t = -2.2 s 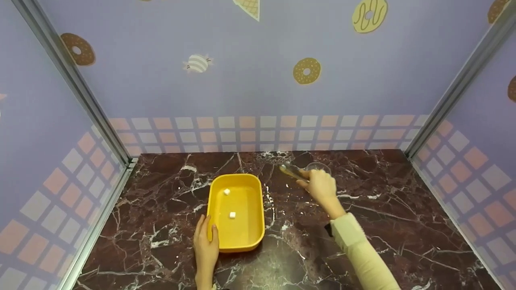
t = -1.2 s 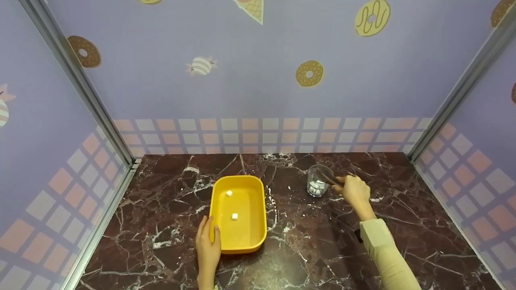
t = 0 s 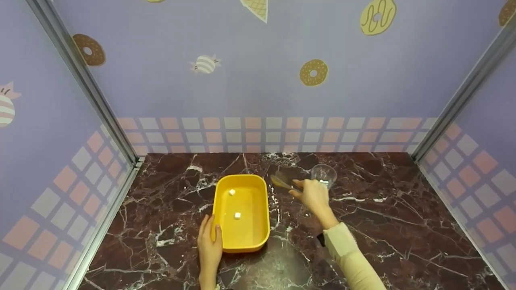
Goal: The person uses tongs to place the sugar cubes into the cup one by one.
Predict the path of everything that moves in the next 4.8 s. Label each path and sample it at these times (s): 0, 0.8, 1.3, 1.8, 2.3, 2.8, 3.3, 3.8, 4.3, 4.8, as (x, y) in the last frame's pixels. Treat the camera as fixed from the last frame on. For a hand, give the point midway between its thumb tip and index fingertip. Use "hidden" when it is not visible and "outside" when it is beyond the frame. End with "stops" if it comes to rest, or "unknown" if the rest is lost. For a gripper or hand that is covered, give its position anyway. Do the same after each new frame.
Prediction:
metal tongs: (285, 184) (249, 190) (240, 193) (239, 192) (243, 192) (250, 189) (267, 184) (317, 172) (332, 175) (333, 178)
white sugar cube: (232, 192) (232, 192) (232, 191) (231, 190) (234, 190) (238, 184) (254, 177) hidden hidden hidden
right hand: (288, 183) (253, 190) (245, 191) (245, 190) (248, 191) (254, 188) (268, 183) (318, 173) (333, 174) (335, 176)

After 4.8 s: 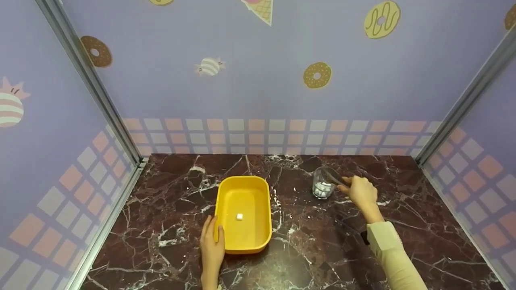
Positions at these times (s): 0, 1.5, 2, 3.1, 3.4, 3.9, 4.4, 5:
metal tongs: (335, 180) (255, 206) (249, 214) (249, 213) (255, 209) (277, 192) (319, 179) (336, 181)
white sugar cube: (239, 216) (239, 216) (239, 216) (239, 212) (243, 206) (266, 186) hidden hidden
right hand: (337, 178) (256, 205) (253, 216) (253, 214) (258, 210) (279, 191) (318, 179) (336, 180)

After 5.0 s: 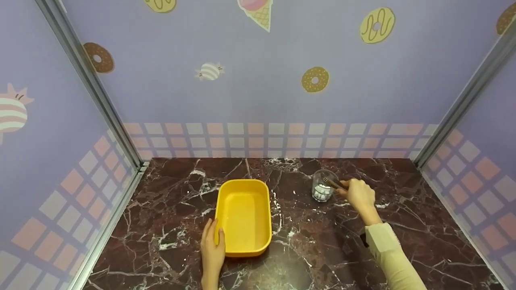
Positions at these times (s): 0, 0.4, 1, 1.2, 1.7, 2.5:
metal tongs: (335, 184) (335, 183) (328, 182) (319, 182) (294, 194) (289, 210)
right hand: (335, 183) (336, 182) (329, 181) (322, 183) (298, 196) (291, 207)

